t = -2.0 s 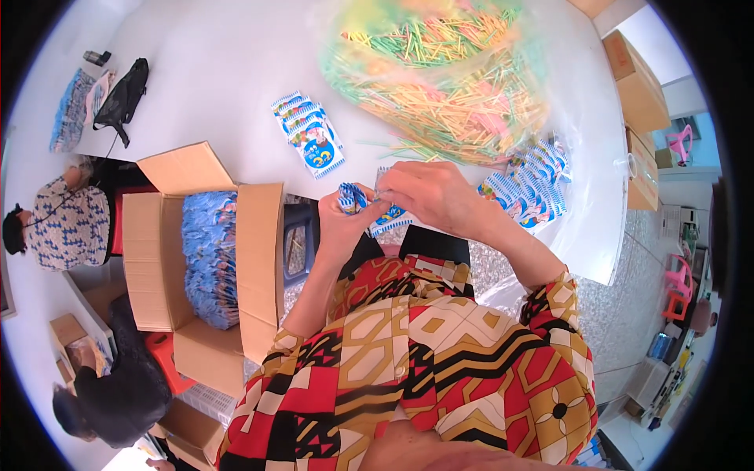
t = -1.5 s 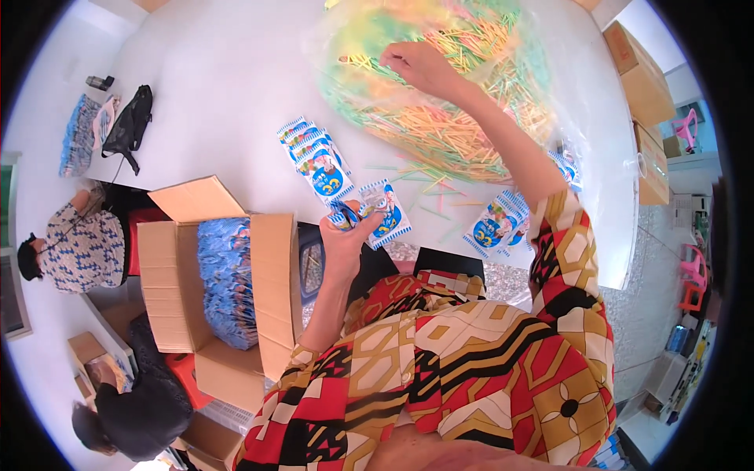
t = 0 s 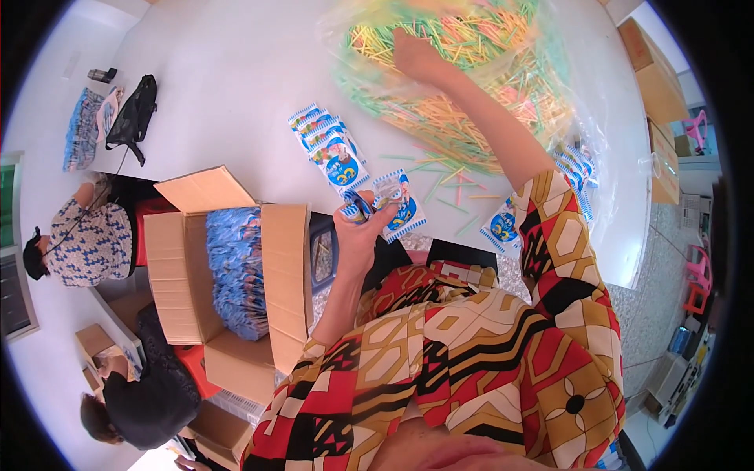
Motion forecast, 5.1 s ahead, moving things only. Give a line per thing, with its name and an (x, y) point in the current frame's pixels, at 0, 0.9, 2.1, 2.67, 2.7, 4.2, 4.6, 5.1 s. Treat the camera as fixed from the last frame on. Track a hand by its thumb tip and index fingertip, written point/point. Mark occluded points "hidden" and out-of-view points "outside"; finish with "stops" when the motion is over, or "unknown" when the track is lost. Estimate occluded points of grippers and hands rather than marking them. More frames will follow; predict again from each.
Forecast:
stack of blue-and-white candy pouches: (355, 208) (359, 207) (370, 210) (387, 207) (387, 208) (379, 199) (354, 207) (355, 223)
blue-and-white candy pouch: (398, 206) (402, 208) (411, 214) (419, 221) (419, 221) (418, 211) (415, 171) (349, 162)
bunch of green candy straws: hidden (427, 34) (448, 157) (440, 189) (439, 190) (423, 180) hidden hidden
left hand: (392, 207)/(376, 195) (394, 209)/(378, 192) (404, 214)/(391, 214) (419, 218)/(409, 212) (420, 217)/(410, 211) (414, 208)/(405, 197) (390, 214)/(383, 207) (359, 211)/(367, 202)
right hand: (396, 50)/(399, 43) (409, 33)/(412, 43) (458, 105)/(437, 120) (444, 130)/(416, 154) (444, 131)/(416, 156) (449, 181)/(430, 166) (424, 144)/(419, 143) (350, 128)/(351, 124)

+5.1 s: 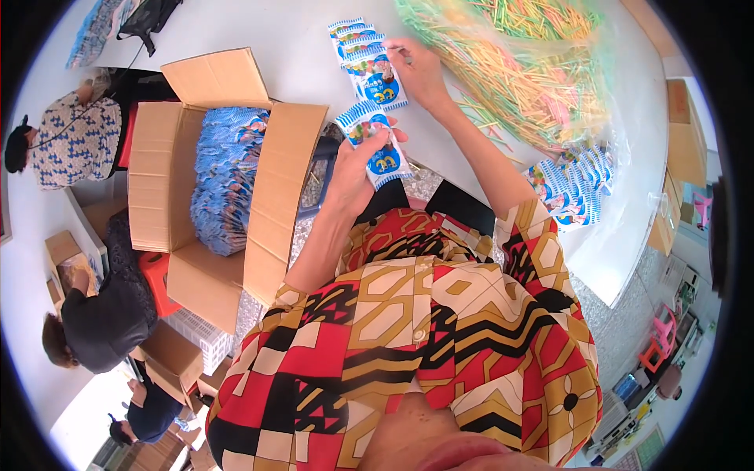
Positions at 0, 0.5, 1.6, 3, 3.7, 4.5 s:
stack of blue-and-white candy pouches: (372, 141) (393, 127) (399, 132) (384, 129) (419, 132) (419, 133)
blue-and-white candy pouch: hidden (419, 136) (434, 142) (420, 139) (444, 138) (443, 136)
left hand: (382, 129)/(390, 123) (420, 134)/(415, 123) (429, 149)/(420, 136) (419, 150)/(410, 118) (439, 151)/(429, 135) (448, 154)/(437, 135)
right hand: (389, 52)/(389, 49) (418, 126)/(427, 123) (458, 149)/(454, 118) outside outside outside

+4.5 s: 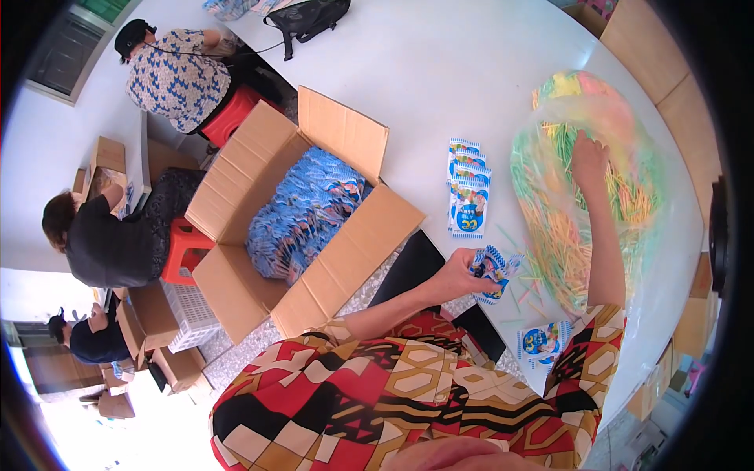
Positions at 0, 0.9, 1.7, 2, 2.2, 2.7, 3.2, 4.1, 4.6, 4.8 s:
stack of blue-and-white candy pouches: (484, 266) (472, 262) (471, 266) (471, 267) (472, 270) (479, 279) (481, 291) (483, 296) (485, 288) (489, 287)
blue-and-white candy pouch: (501, 276) (492, 282) (489, 286) (489, 286) (489, 287) (491, 300) (487, 317) (487, 318) (496, 306) (497, 306)
bunch of mostly green candy straws: hidden (584, 194) (525, 253) (527, 256) (524, 252) (555, 295) (556, 307) (552, 302) (547, 287) (556, 295)
left hand: (499, 291)/(497, 273) (489, 287)/(492, 267) (485, 291)/(489, 271) (485, 290)/(489, 271) (485, 291)/(489, 274) (487, 304)/(492, 289) (487, 322)/(493, 307) (483, 328)/(488, 310) (488, 308)/(496, 295) (494, 309)/(498, 298)
right hand: (580, 149)/(581, 140) (577, 199)/(571, 200) (509, 246)/(507, 244) (513, 246)/(509, 241) (514, 241)/(504, 237) (598, 278)/(579, 280) (578, 290)/(552, 290) (552, 281)/(527, 286) (540, 276)/(518, 278) (565, 268)/(543, 273)

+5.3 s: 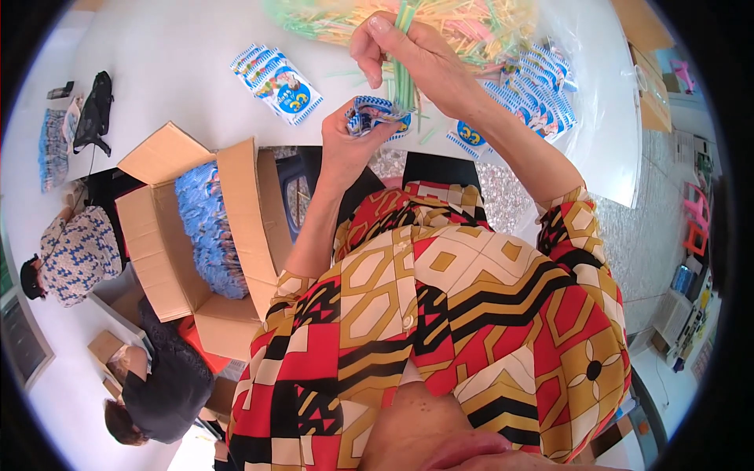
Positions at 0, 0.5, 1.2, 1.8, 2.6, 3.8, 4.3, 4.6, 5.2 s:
stack of blue-and-white candy pouches: (366, 115) (368, 59) outside outside outside (285, 116) (295, 97) (294, 96) (301, 93)
blue-and-white candy pouch: (396, 121) (393, 62) outside outside outside hidden (291, 101) stops
bunch of mostly green candy straws: (403, 65) (397, 10) outside outside hidden hidden hidden hidden hidden
left hand: (394, 124)/(388, 111) (395, 64)/(392, 52) outside outside outside (297, 98)/(285, 92) (333, 97)/(315, 79) (335, 96)/(321, 80) (338, 95)/(324, 80)
right hand: (377, 13)/(359, 46) outside unknown

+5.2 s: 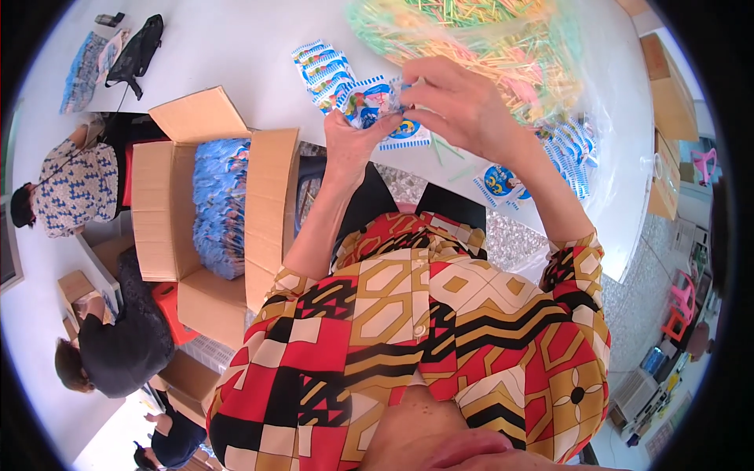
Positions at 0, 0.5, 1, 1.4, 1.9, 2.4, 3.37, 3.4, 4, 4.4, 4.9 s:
stack of blue-and-white candy pouches: (364, 105) (380, 123) (387, 121) (381, 111) (382, 114) (383, 114) (383, 115) (383, 115) (379, 114) (382, 116) (349, 118)
blue-and-white candy pouch: (404, 119) (414, 145) (421, 142) (418, 127) (419, 130) (419, 129) (420, 131) (420, 132) (419, 129) (422, 133) (393, 130)
bunch of green and yellow candy straws: hidden hidden hidden hidden hidden hidden hidden hidden hidden (503, 11) (460, 60)
left hand: (396, 117)/(387, 100) (408, 139)/(401, 113) (416, 145)/(411, 119) (416, 130)/(410, 110) (414, 136)/(401, 105) (417, 136)/(403, 104) (415, 134)/(409, 115) (415, 135)/(410, 115) (414, 134)/(407, 111) (415, 136)/(408, 113) (388, 133)/(374, 105)
right hand: (415, 112)/(412, 98) (423, 134)/(420, 128) (426, 132)/(424, 125) (456, 20)/(453, 21) (436, 10)/(466, 8) (448, 13)/(458, 6) (446, 15)/(458, 9) (444, 16)/(457, 10) (456, 12)/(458, 7) (496, 1)/outside (451, 52)/(443, 55)

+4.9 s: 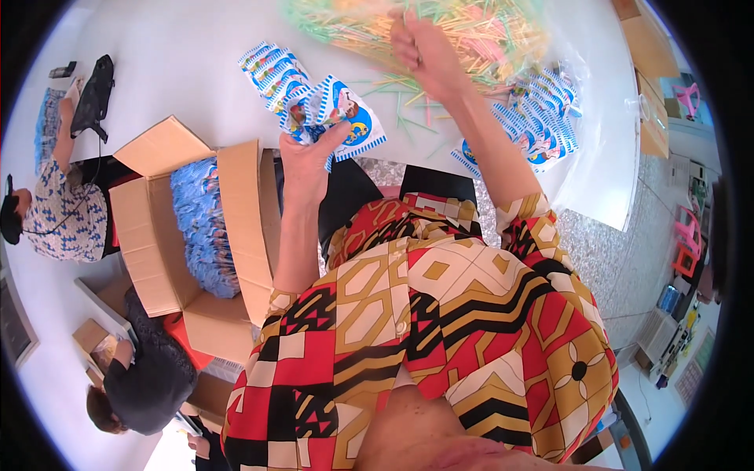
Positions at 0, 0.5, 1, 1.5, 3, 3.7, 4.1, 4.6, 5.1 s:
stack of blue-and-white candy pouches: (302, 119) (297, 132) (309, 134) (336, 131) (349, 136) (333, 131) (324, 138) (305, 166) (295, 142)
blue-and-white candy pouch: (351, 120) (346, 128) (354, 135) (370, 135) (385, 145) (377, 140) (372, 127) (329, 113) (316, 112)
bunch of green and yellow candy straws: (411, 29) (387, 90) (389, 91) (395, 90) (387, 116) (383, 93) (364, 101) hidden hidden
left hand: (345, 125)/(326, 99) (338, 134)/(319, 109) (347, 139)/(336, 118) (363, 142)/(354, 126) (386, 150)/(379, 132) (376, 144)/(366, 118) (361, 144)/(348, 126) (328, 166)/(320, 162) (312, 135)/(305, 130)
right hand: (399, 23)/(392, 29) (362, 91)/(364, 100) (363, 89)/(363, 88) (413, 5)/(380, 18) (376, 72)/(353, 88) (400, 87)/(370, 79) (395, 103)/(379, 95) (333, 90)/(328, 86) (336, 122)/(325, 105)

